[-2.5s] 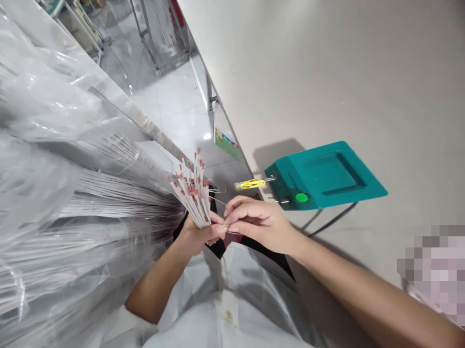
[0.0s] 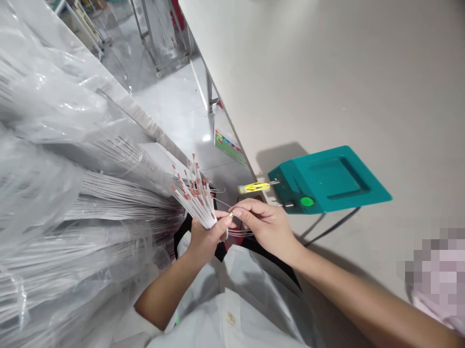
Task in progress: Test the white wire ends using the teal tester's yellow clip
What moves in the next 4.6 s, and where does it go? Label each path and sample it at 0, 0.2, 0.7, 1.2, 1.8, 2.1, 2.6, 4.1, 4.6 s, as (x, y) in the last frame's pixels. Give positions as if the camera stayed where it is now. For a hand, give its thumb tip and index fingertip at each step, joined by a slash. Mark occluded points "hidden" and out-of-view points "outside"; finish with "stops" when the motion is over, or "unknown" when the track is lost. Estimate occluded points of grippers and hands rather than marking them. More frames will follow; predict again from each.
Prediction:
bundle of white wires with copper tips: (198, 201) (197, 200) (192, 197) (200, 202) (192, 197) (196, 200) (206, 204) (208, 183) (215, 185)
left hand: (230, 217)/(231, 220) (230, 218)/(231, 219) (225, 214)/(226, 215) (231, 218)/(233, 221) (224, 212)/(224, 214) (227, 215)/(228, 218) (236, 220)/(233, 224) (236, 198)/(232, 185) (243, 198)/(235, 185)
right hand: (234, 209)/(231, 215) (235, 210)/(231, 214) (239, 210)/(235, 210) (235, 213)/(232, 216) (242, 217)/(239, 218) (235, 212)/(232, 210) (241, 219)/(233, 217) (263, 187)/(256, 186) (264, 185)/(267, 190)

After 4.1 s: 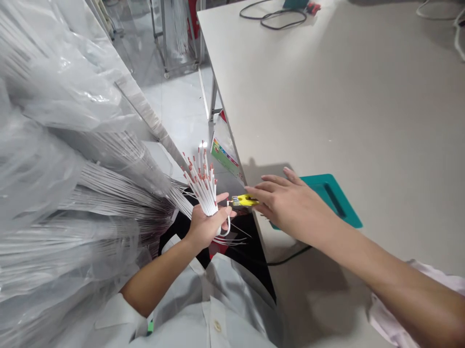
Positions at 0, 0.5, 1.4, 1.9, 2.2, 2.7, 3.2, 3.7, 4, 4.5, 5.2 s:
bundle of white wires with copper tips: (204, 189) (210, 192) (200, 194) (200, 200) (201, 201) (219, 201) (188, 196) (213, 203) (211, 202) (213, 204) (189, 196)
left hand: (230, 207)/(227, 194) (236, 209)/(229, 195) (225, 213)/(222, 204) (226, 226)/(228, 227) (224, 225)/(225, 224) (235, 226)/(234, 214) (216, 210)/(218, 209) (227, 225)/(228, 235) (226, 225)/(228, 231) (224, 225)/(226, 228) (216, 226)/(215, 229)
right hand: (255, 200)/(249, 198) (256, 198)/(258, 203) (247, 210)/(242, 197) (229, 220)/(227, 222) (232, 220)/(229, 218) (227, 220)/(224, 222) (234, 217)/(231, 219) (228, 222)/(227, 226) (231, 222)/(228, 219) (240, 220)/(232, 217) (223, 220)/(218, 221)

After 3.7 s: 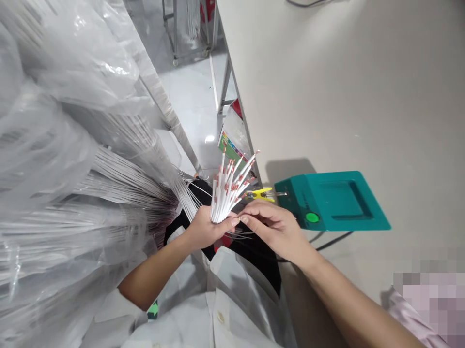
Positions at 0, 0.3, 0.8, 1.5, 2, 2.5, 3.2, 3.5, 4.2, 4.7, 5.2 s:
bundle of white wires with copper tips: (225, 195) (223, 194) (224, 196) (202, 187) (208, 196) (207, 193) (204, 193) (205, 189) (204, 191) (207, 190) (209, 189)
left hand: (240, 219)/(240, 228) (239, 218)/(240, 225) (237, 218)/(237, 221) (231, 219)/(228, 222) (234, 214)/(233, 224) (234, 219)/(232, 225) (233, 216)/(231, 217) (234, 215)/(233, 218) (234, 217)/(231, 219) (233, 219)/(230, 220) (237, 216)/(232, 216)
right hand: (242, 216)/(240, 219) (245, 216)/(242, 212) (255, 214)/(246, 210) (238, 212)/(232, 214) (239, 207)/(234, 214) (246, 210)/(235, 202) (236, 208)/(233, 212) (240, 209)/(234, 215) (242, 212)/(236, 211) (240, 217)/(233, 216) (247, 217)/(244, 207)

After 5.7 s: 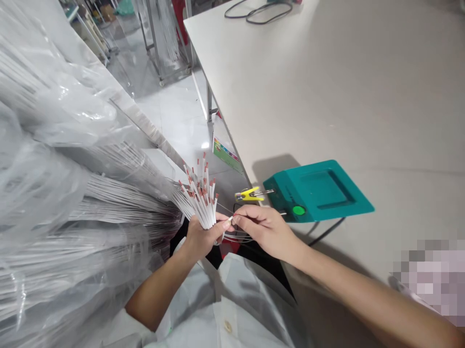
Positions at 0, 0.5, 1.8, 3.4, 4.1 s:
bundle of white wires with copper tips: (202, 201) (198, 202) (216, 188) (209, 202) (221, 205)
left hand: (228, 222)/(230, 227) (227, 223)/(228, 227) (241, 205)/(233, 190) (232, 226)/(233, 223) (240, 227)/(239, 233)
right hand: (233, 217)/(234, 228) (237, 221)/(232, 219) (267, 189)/(264, 197) (247, 216)/(242, 210) (234, 214)/(234, 221)

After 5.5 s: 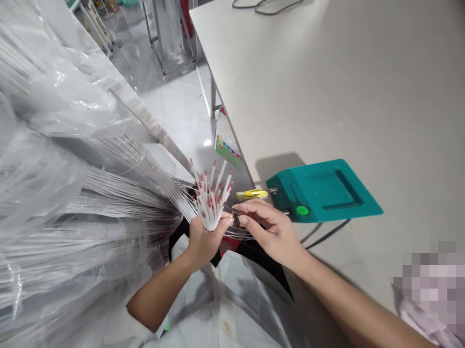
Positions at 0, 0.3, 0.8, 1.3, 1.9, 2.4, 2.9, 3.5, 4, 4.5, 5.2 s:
bundle of white wires with copper tips: (210, 203) (220, 203) (210, 194) (217, 201) (198, 196) (206, 205) (210, 205) (217, 205) (211, 189) (220, 186) (210, 189)
left hand: (230, 218)/(233, 221) (237, 224)/(236, 229) (228, 218)/(227, 224) (237, 228)/(237, 231) (228, 224)/(226, 227) (233, 222)/(237, 226) (233, 221)/(236, 227) (238, 223)/(238, 225) (235, 206)/(233, 192) (242, 205)/(235, 189) (235, 209)/(228, 192)
right hand: (239, 216)/(234, 212) (238, 220)/(235, 224) (245, 233)/(237, 242) (240, 226)/(231, 229) (230, 218)/(225, 221) (241, 219)/(234, 218) (244, 225)/(240, 223) (242, 223)/(239, 222) (270, 193)/(256, 190) (272, 187)/(268, 199) (250, 205)/(250, 180)

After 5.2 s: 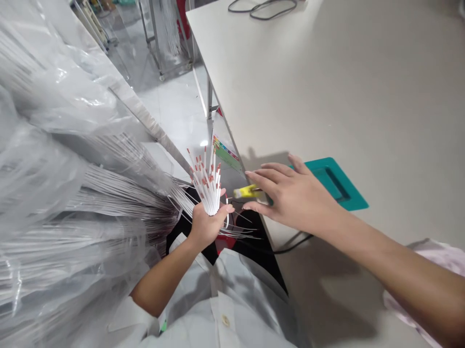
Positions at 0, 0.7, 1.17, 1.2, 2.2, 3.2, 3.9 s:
bundle of white wires with copper tips: (208, 188) (206, 198) (202, 197) (204, 198) (207, 196) (217, 198) (227, 203)
left hand: (232, 206)/(224, 190) (231, 218)/(233, 224) (226, 213)/(228, 211) (227, 213)/(229, 212) (229, 213)/(231, 207) (231, 218)/(232, 220) (229, 223)/(229, 226)
right hand: (246, 202)/(246, 178) (235, 213)/(231, 214) (244, 204)/(238, 198) (242, 205)/(235, 200) (232, 215)/(223, 215) (234, 216)/(231, 214) (240, 218)/(233, 225)

